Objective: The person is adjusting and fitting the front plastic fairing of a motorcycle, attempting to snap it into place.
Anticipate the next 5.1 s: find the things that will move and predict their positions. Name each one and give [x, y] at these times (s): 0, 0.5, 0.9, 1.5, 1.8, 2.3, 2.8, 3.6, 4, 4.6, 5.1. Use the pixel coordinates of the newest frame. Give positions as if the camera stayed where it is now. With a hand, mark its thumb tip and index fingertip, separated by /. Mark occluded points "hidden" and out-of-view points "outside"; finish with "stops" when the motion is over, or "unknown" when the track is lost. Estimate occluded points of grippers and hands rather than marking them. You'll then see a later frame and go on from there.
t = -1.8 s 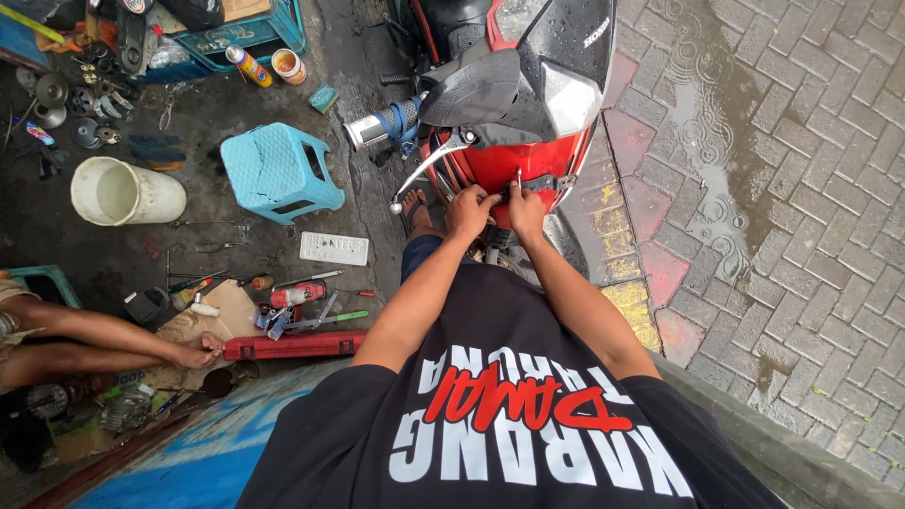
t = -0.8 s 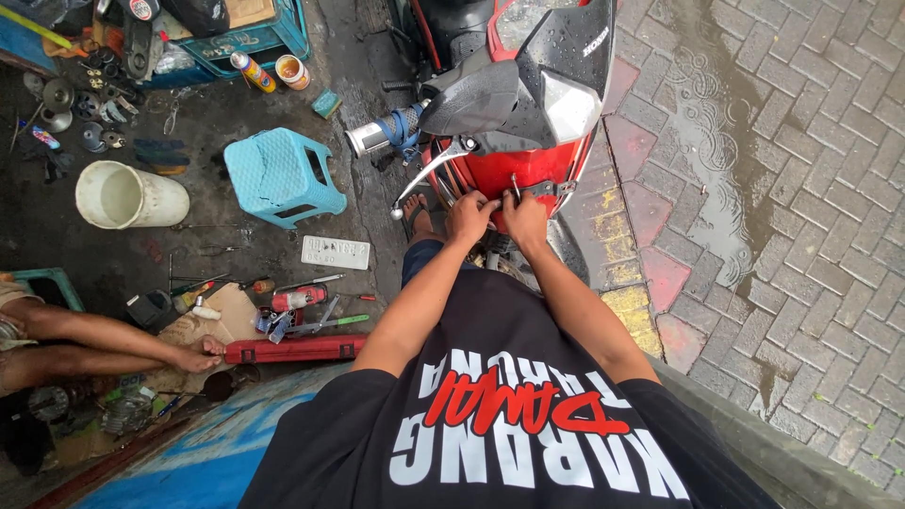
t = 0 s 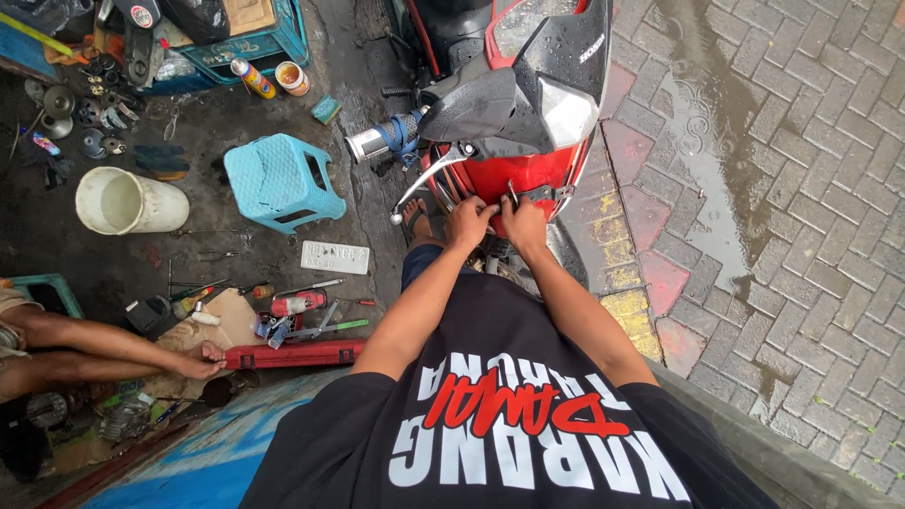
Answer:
small silver wrench: [513, 194] [519, 191] [510, 193] [518, 192] [530, 202] [524, 201] [522, 202] [514, 213] [528, 197] [525, 200] [507, 217]
right hand: [503, 199]/[513, 208] [511, 194]/[510, 207] [507, 199]/[513, 208] [509, 195]/[510, 209] [533, 199]/[530, 208] [523, 202]/[534, 201] [518, 203]/[535, 207] [513, 213]/[510, 233] [530, 199]/[543, 193] [525, 197]/[543, 188] [506, 215]/[490, 238]

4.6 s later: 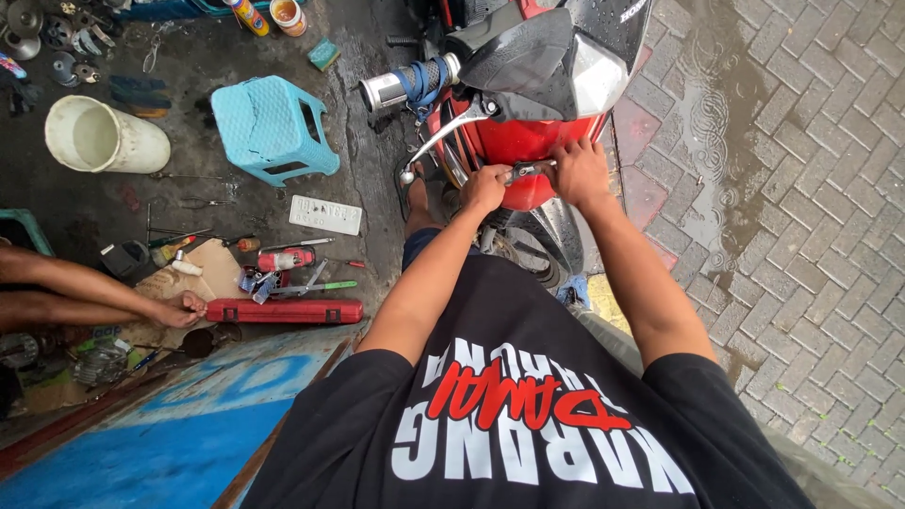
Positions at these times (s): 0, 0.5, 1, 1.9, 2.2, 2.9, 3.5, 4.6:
small silver wrench: [537, 168] [516, 184] [535, 176] [538, 162] [534, 176] [524, 187] [540, 165] [530, 180]
right hand: [538, 165]/[557, 158] [516, 182]/[497, 205] [530, 178]/[535, 186] [542, 162]/[554, 153] [524, 176]/[538, 188] [521, 184]/[519, 201] [543, 167]/[553, 162] [525, 179]/[537, 200]

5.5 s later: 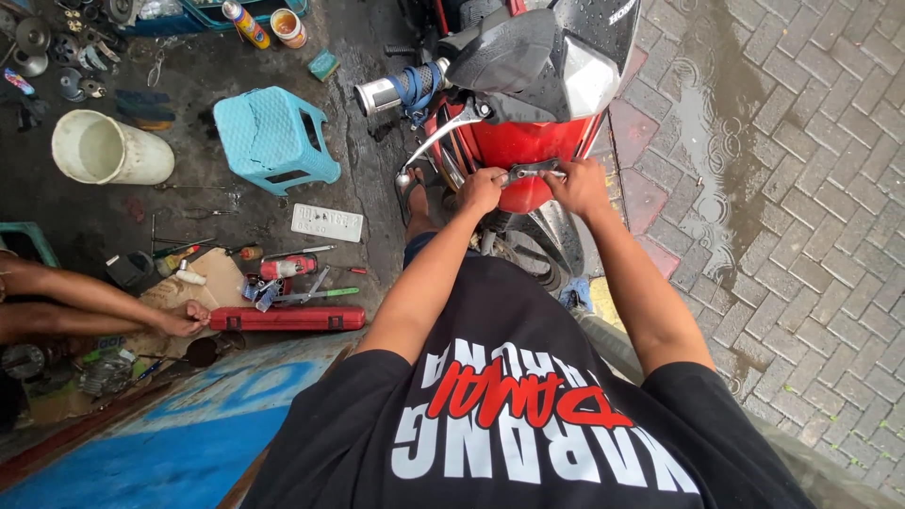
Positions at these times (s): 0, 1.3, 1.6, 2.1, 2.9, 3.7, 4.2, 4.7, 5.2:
small silver wrench: [543, 174] [507, 197] [525, 191] [541, 167] [524, 187] [538, 180] [538, 167] [540, 172] [514, 194]
right hand: [540, 175]/[554, 176] [514, 196]/[505, 227] [523, 194]/[533, 205] [544, 166]/[559, 159] [523, 187]/[513, 212] [539, 182]/[544, 185] [543, 163]/[552, 156] [542, 175]/[558, 171] [513, 198]/[505, 221]

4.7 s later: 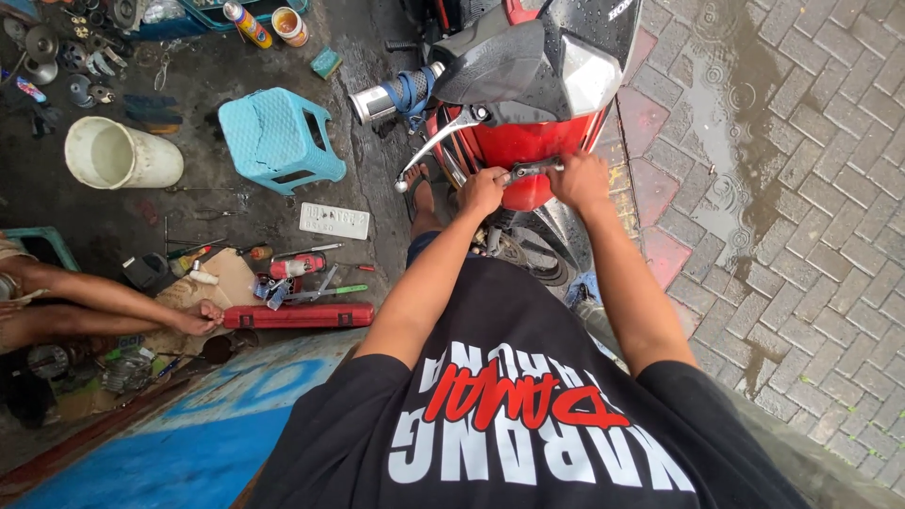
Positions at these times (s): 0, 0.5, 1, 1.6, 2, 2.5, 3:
small silver wrench: [542, 168] [515, 192] [542, 164] [541, 172] [513, 188] [545, 167] [541, 165]
right hand: [544, 171]/[560, 167] [515, 196]/[506, 219] [549, 164]/[567, 161] [544, 173]/[561, 174] [514, 193]/[503, 215] [550, 170]/[566, 168] [545, 160]/[560, 153]

